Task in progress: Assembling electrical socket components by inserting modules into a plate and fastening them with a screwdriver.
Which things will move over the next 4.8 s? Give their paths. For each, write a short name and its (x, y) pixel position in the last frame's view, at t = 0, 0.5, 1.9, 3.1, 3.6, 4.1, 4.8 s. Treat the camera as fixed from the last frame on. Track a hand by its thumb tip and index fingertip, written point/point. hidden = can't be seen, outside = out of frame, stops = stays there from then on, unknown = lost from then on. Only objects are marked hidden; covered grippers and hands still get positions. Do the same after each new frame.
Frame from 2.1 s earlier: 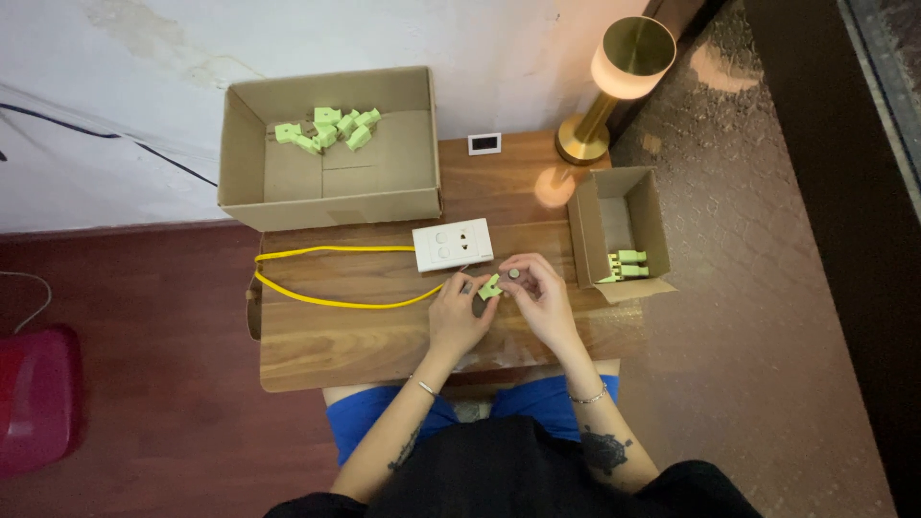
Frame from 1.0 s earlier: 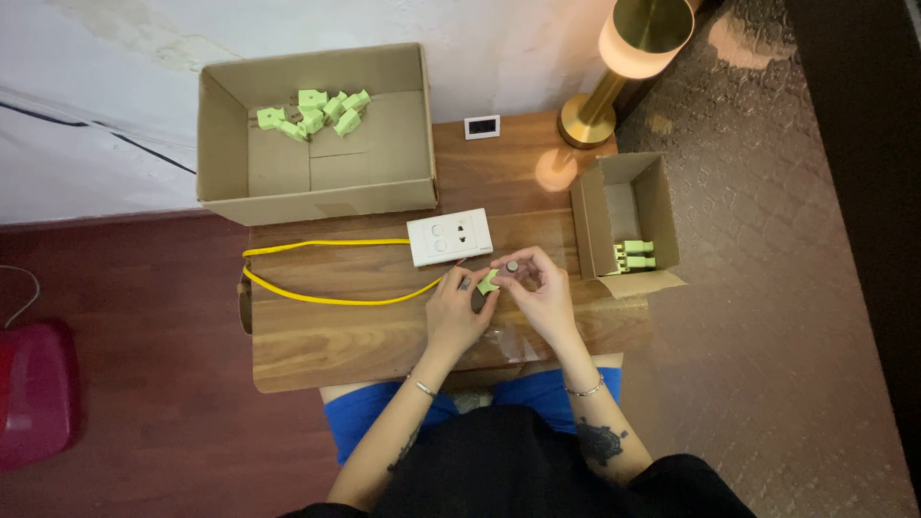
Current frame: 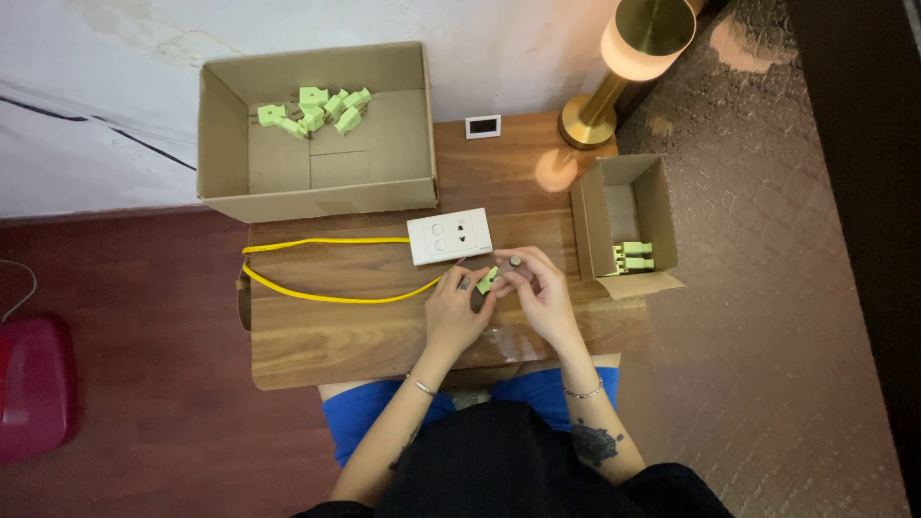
clear-handled tester screwdriver: (509, 266) (513, 273) (506, 267) (504, 279) (511, 272) (545, 270) (545, 264)
right hand: (507, 270)/(496, 252) (494, 276)/(504, 262) (499, 278)/(496, 251) (488, 285)/(501, 266) (506, 275)/(502, 261) (546, 288)/(548, 294) (515, 295)/(512, 279)

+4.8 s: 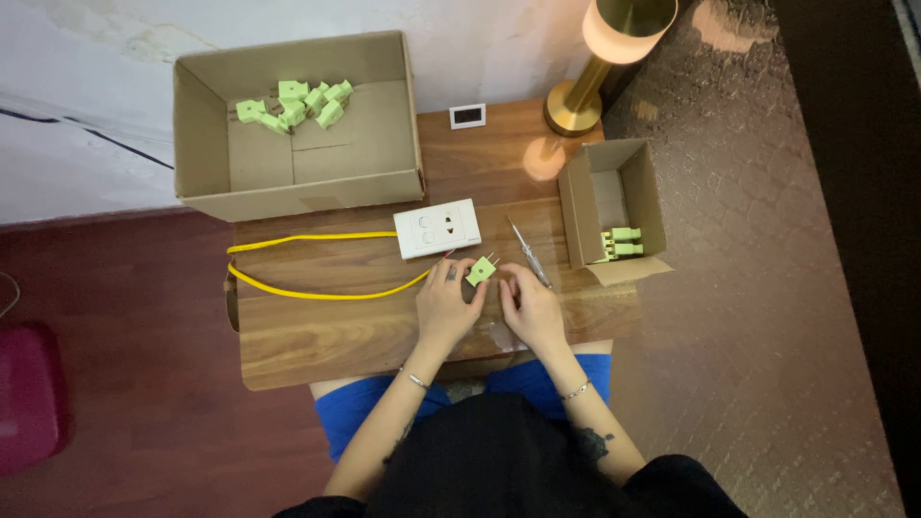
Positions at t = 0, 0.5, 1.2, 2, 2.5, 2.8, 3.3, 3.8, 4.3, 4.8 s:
light green plug cover: (481, 270) (479, 297) (481, 285) (480, 285) (479, 288) (479, 288) (480, 288) (492, 263) stops
light green plug base: (481, 273) (479, 300) (481, 288) stops
brass plug pin: (492, 256) (493, 287) (498, 280) (499, 280) hidden hidden hidden (497, 284) stops
brass plug pin: (498, 263) (496, 296) stops
left hand: (486, 286)/(474, 268) (480, 313)/(475, 292) (477, 300)/(478, 274) (479, 302)/(473, 281) stops
right hand: (504, 286)/(500, 270) (506, 285)/(504, 267) (490, 296)/(490, 273) (492, 304)/(488, 276) (487, 303)/(483, 279) (488, 304)/(484, 279) (489, 304)/(485, 279) (501, 281)/(501, 258) (503, 270)/(499, 254) (497, 274)/(484, 262)

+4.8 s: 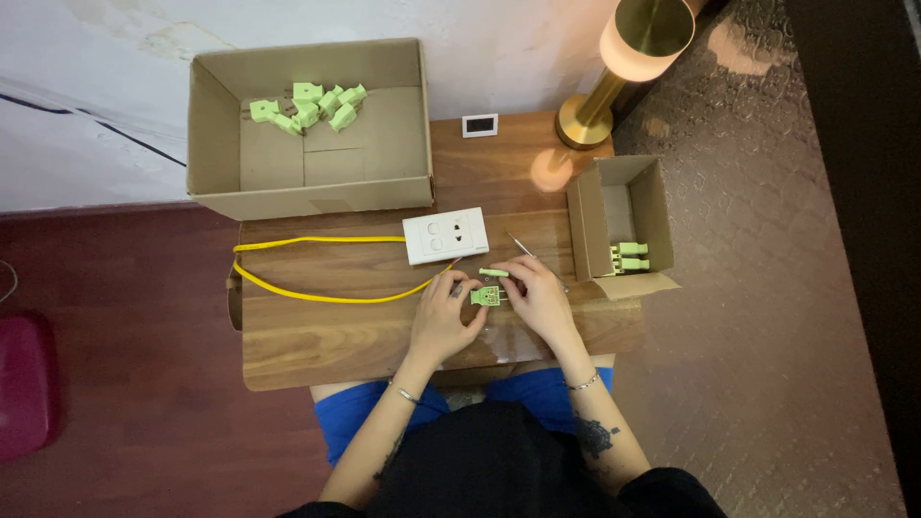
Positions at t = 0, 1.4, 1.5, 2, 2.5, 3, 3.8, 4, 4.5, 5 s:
right hand: (503, 282)/(491, 270) (509, 293)/(504, 289) (508, 293)/(503, 288) (508, 291)/(506, 290) (516, 283)/(516, 280) (509, 292)/(505, 288) (504, 302)/(504, 298) (506, 299)/(505, 295) (513, 289)/(510, 283) (495, 305)/(496, 288)

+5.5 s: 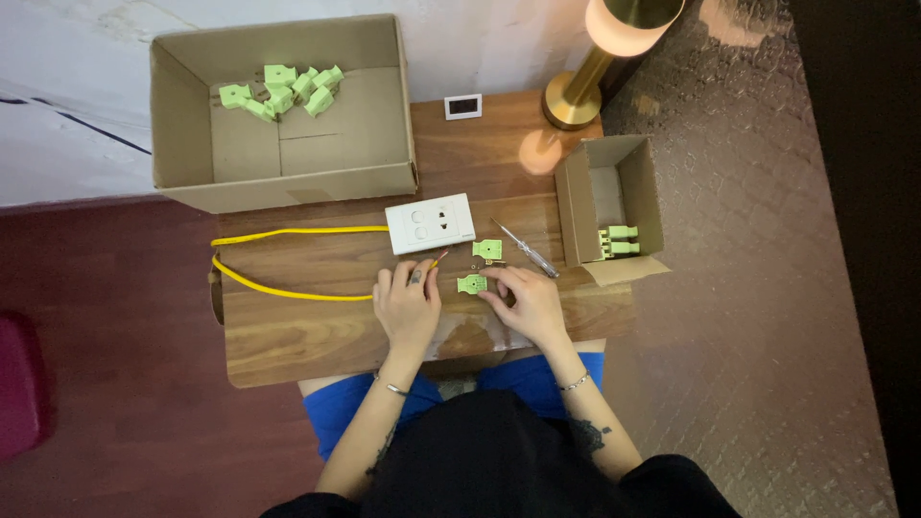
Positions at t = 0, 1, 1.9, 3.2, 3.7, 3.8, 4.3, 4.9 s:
brass plug pin: hidden hidden hidden (492, 270) (485, 287) stops
left hand: (433, 268)/(431, 263) (443, 287)/(454, 289) stops
right hand: (481, 295)/(483, 277) (481, 295)/(482, 276) (481, 294)/(481, 276) (497, 277)/(496, 274) (494, 285)/(489, 288) (496, 287)/(491, 291) (499, 290)/(494, 297) (499, 294)/(495, 301)

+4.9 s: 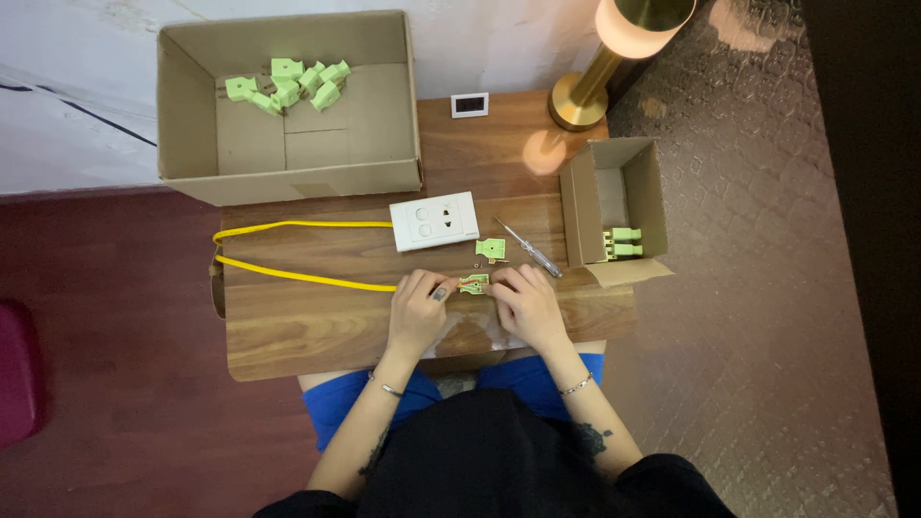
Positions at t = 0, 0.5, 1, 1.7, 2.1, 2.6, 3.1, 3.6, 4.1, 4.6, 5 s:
right hand: (502, 293)/(498, 300) (489, 291)/(488, 289) (491, 288)/(491, 294) (500, 294)/(491, 299) (497, 289)/(488, 291) (500, 295)/(492, 298) (502, 294)/(497, 299) (507, 273)/(500, 268) (506, 265)/(506, 261) (504, 266)/(504, 263) (505, 268)/(506, 269)

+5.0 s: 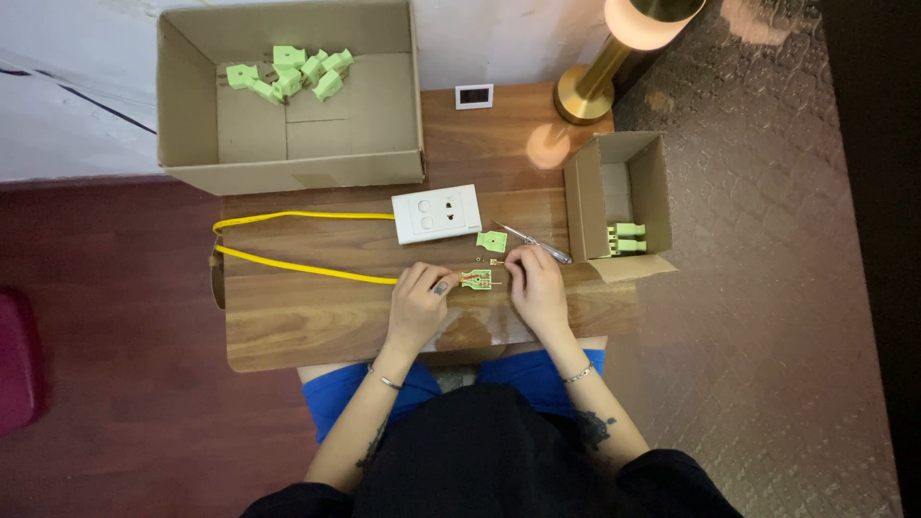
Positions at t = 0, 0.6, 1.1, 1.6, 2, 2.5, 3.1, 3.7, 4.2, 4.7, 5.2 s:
light green plug cover: (492, 240) (492, 240) (492, 240) (492, 240) (492, 240) (492, 240) (491, 241) (500, 246) (501, 246) (490, 272) (478, 278)
right hand: (506, 263)/(507, 264) (499, 275)/(498, 277) (506, 278)/(496, 282) (487, 283)/(488, 276) (486, 285)/(488, 278) (485, 285)/(486, 274) (506, 259)/(497, 245) (511, 254)/(505, 240) (498, 261)/(506, 239) (491, 287)/(487, 262) (482, 291)/(477, 268)

